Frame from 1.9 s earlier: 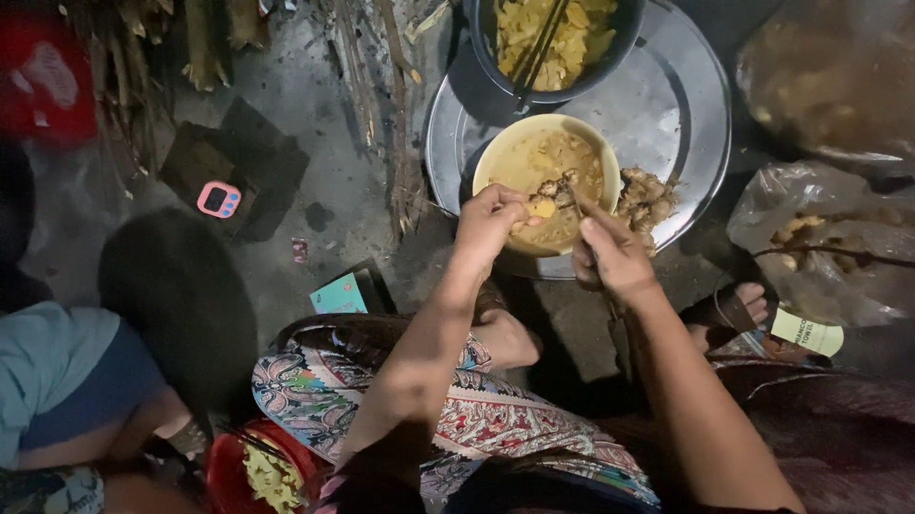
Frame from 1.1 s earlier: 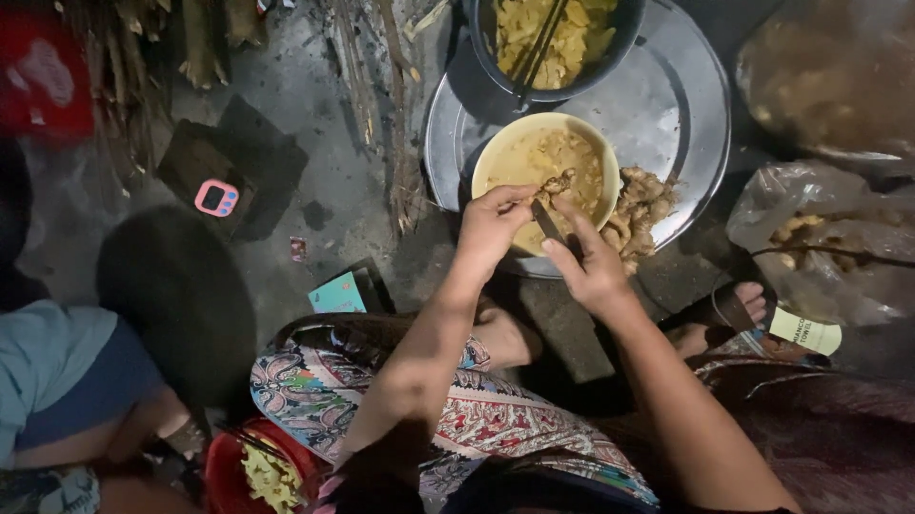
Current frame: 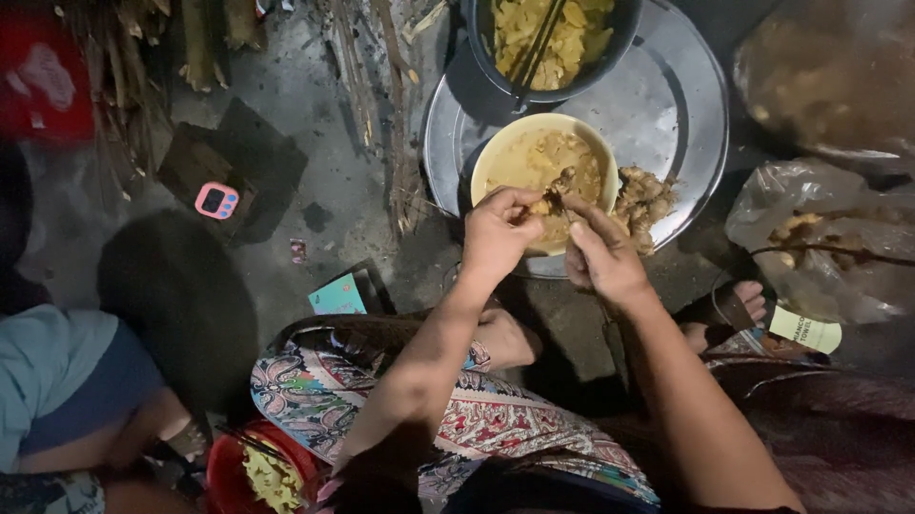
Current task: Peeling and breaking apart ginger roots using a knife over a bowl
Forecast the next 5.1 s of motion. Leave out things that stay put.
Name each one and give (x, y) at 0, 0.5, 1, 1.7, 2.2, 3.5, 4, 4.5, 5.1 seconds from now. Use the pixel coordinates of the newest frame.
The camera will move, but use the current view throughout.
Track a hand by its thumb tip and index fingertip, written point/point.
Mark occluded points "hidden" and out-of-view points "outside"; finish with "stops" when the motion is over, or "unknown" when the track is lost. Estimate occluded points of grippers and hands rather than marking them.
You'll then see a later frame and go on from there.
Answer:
long dark knife: (569, 220) (555, 219) (561, 220) (550, 230) (552, 226) (554, 223) stops
partly peeled ginger root: (553, 196) (551, 192) (551, 195) (540, 194) (540, 195) (541, 203) (543, 214) (545, 220) (538, 208)
left hand: (537, 223)/(536, 196) (542, 222)/(537, 199) (547, 225)/(541, 203) (529, 198)/(526, 178) (526, 204)/(523, 186) (535, 218)/(522, 190) (537, 220)/(529, 210) (540, 218)/(530, 213) (550, 223)/(532, 191)
right hand: (582, 227)/(567, 199) (560, 238)/(561, 200) (572, 230)/(563, 206) (562, 246)/(558, 206) (562, 243)/(559, 204) (549, 238)/(561, 209) (548, 235)/(561, 212) (546, 233)/(569, 220) (549, 227)/(575, 225)

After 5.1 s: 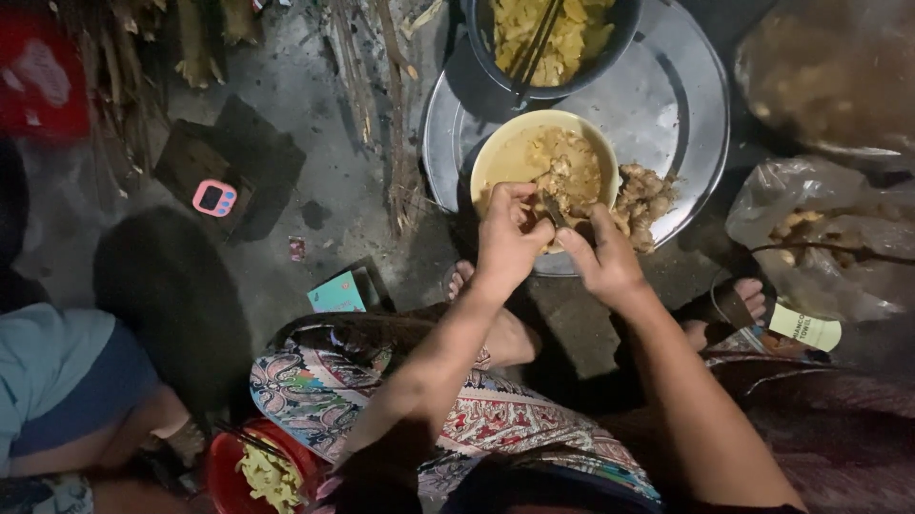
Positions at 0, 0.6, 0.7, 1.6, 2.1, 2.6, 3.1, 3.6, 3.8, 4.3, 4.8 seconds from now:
long dark knife: (556, 217) (577, 214) (579, 217) (550, 225) (550, 224) (553, 223) (556, 220) (558, 221) (559, 222) (582, 229) (573, 217)
left hand: (550, 222)/(532, 191) (518, 202)/(513, 183) (512, 202)/(517, 186) (523, 195)/(517, 201) (524, 206)/(524, 173) (527, 212)/(519, 167) (531, 214)/(520, 174) (534, 217)/(520, 174) (543, 219)/(528, 182) (534, 219)/(538, 183) (541, 219)/(533, 226)
right hand: (549, 227)/(576, 225) (583, 222)/(568, 221) (579, 222)/(567, 210) (546, 238)/(566, 179) (555, 246)/(563, 193) (561, 242)/(564, 188) (567, 241)/(564, 190) (565, 240)/(566, 191) (568, 236)/(572, 189) (593, 218)/(584, 175) (574, 232)/(577, 181)

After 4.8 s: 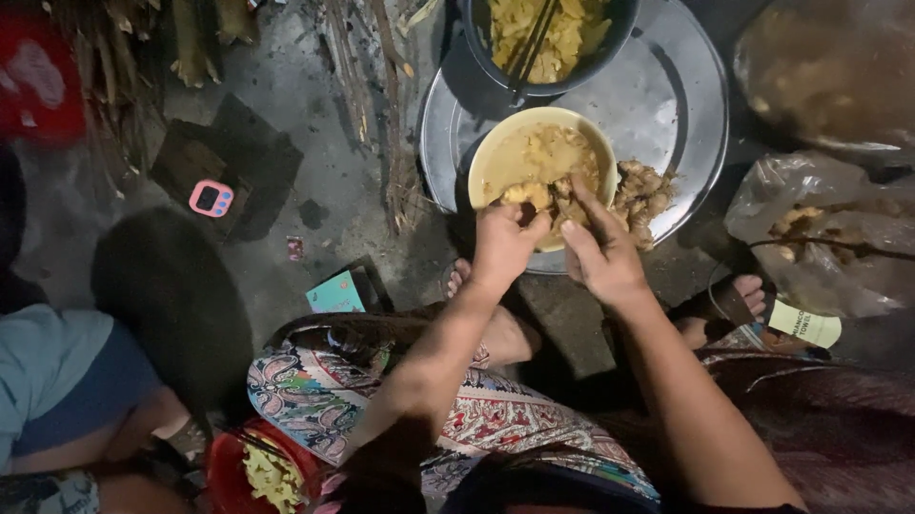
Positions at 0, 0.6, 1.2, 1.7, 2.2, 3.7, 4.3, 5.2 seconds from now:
long dark knife: (572, 214) (576, 209) (554, 223) (571, 229) (576, 231) (577, 222) (568, 224) (573, 215)
partly peeled ginger root: (533, 194) (529, 189) (553, 170) (555, 173) (550, 172) (527, 190) (541, 205) (538, 205)
left hand: (540, 217)/(532, 223) (544, 212)/(531, 212) (530, 191)/(531, 165) (539, 194)/(530, 168) (531, 193)/(522, 172) (532, 213)/(524, 180) (543, 209)/(545, 187) (541, 202)/(529, 163)
right hand: (573, 229)/(576, 178) (584, 213)/(570, 181) (560, 237)/(564, 190) (581, 218)/(568, 184) (587, 208)/(555, 213) (564, 230)/(566, 182) (577, 221)/(569, 185) (588, 225)/(577, 192)

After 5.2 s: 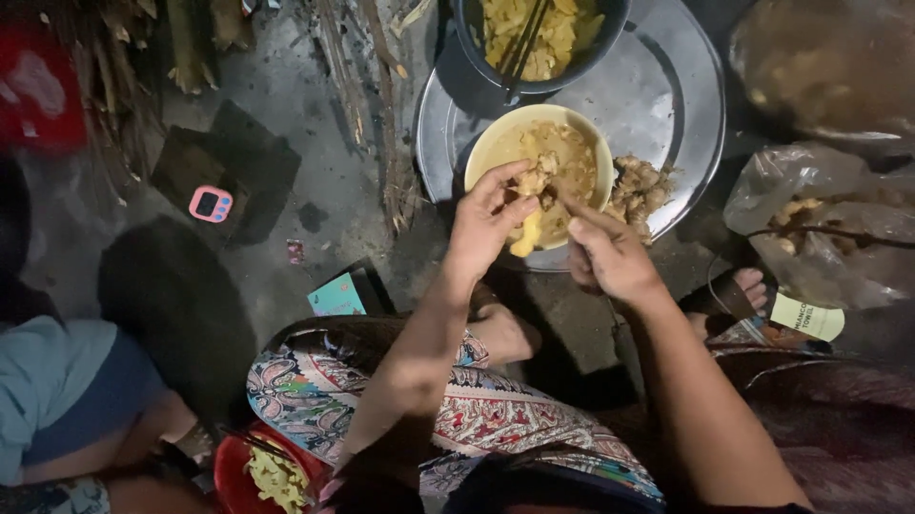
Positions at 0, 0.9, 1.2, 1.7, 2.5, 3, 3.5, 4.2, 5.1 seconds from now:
long dark knife: (568, 214) (569, 228) (575, 231) (562, 219) (588, 226) (555, 253) (555, 239) (550, 241) (546, 243)
partly peeled ginger root: (532, 204) (537, 208) (532, 208) (534, 198) (537, 186) (529, 205) (521, 213) (521, 221) (516, 207)
left hand: (535, 202)/(522, 162) (532, 200)/(521, 174) (528, 198)/(523, 171) (526, 187)/(508, 185) (533, 195)/(526, 170) (533, 228)/(518, 197) (521, 220)/(505, 204) (525, 234)/(523, 206) (508, 231)/(521, 196)
right hand: (582, 224)/(571, 191) (579, 214)/(554, 194) (589, 202)/(585, 255) (561, 188)/(552, 209) (595, 201)/(585, 217) (570, 217)/(562, 272) (563, 212)/(569, 263) (570, 219)/(557, 267) (561, 216)/(557, 268)

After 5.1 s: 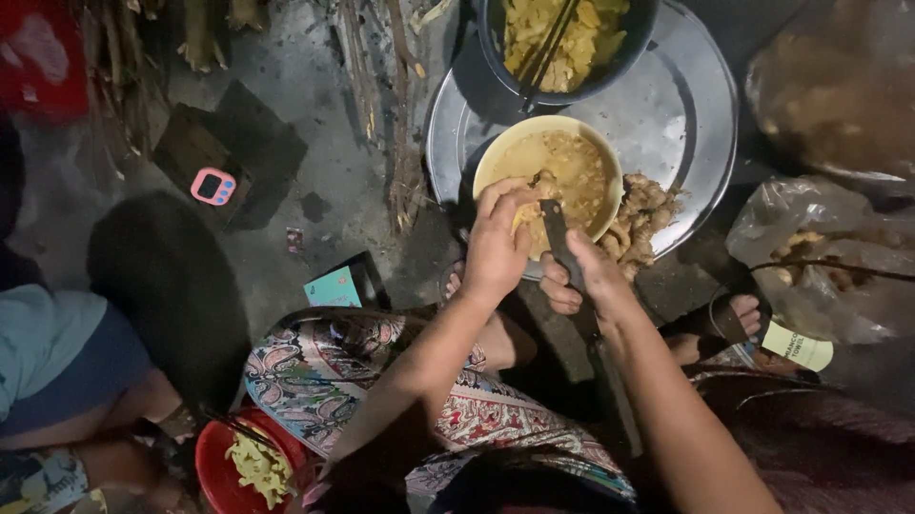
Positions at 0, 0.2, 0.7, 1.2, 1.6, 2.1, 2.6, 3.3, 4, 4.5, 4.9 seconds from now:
long dark knife: (560, 241) (569, 240) (571, 238) (572, 240) (581, 238) (562, 242) (561, 242) (563, 240) (573, 233) (577, 232) (570, 231)
left hand: (523, 227)/(538, 193) (523, 228)/(529, 186) (529, 223)/(524, 186) (539, 220)/(529, 194) (537, 217)/(526, 194) (538, 215)/(527, 190) (535, 217)/(524, 195) (530, 214)/(520, 195) (546, 230)/(533, 190) (536, 223)/(530, 194) (550, 231)/(534, 195)
right hand: (578, 215)/(570, 268) (590, 212)/(580, 269) (589, 217)/(578, 269) (594, 214)/(586, 267) (591, 210)/(587, 255) (579, 221)/(576, 267) (577, 217)/(576, 269) (582, 221)/(571, 265) (584, 220)/(560, 214) (588, 219)/(579, 225) (582, 221)/(553, 216)

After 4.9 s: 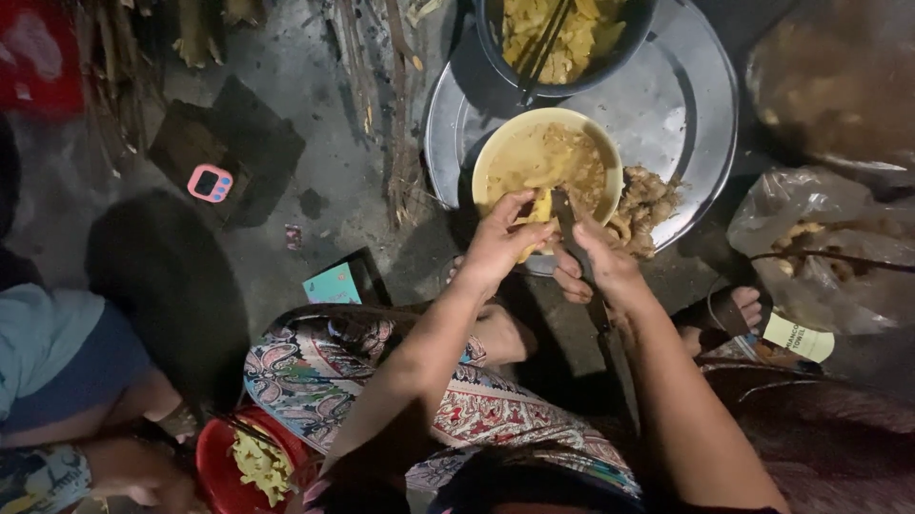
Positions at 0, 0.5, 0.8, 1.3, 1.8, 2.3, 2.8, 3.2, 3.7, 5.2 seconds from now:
long dark knife: (569, 230) (573, 230) (575, 230) (576, 232) (587, 233) (600, 230) (559, 237) (573, 235) (579, 234) (558, 238)
partly peeled ginger root: (539, 216) (536, 215) (536, 213) (535, 209) (531, 207) (523, 204) (521, 216) (525, 213) (527, 209) (517, 196)
left hand: (549, 230)/(533, 194) (543, 223)/(528, 198) (538, 220)/(529, 196) (536, 221)/(529, 196) (529, 222)/(523, 199) (520, 212)/(519, 197) (534, 228)/(524, 199) (537, 225)/(527, 204) (537, 214)/(529, 197) (528, 207)/(512, 184)
right hand: (581, 220)/(552, 215) (584, 221)/(561, 212) (587, 218)/(566, 217) (587, 219)/(565, 207) (595, 219)/(576, 208) (610, 207)/(588, 201) (565, 236)/(555, 193) (585, 230)/(563, 231) (589, 224)/(564, 223) (569, 223)/(563, 243)

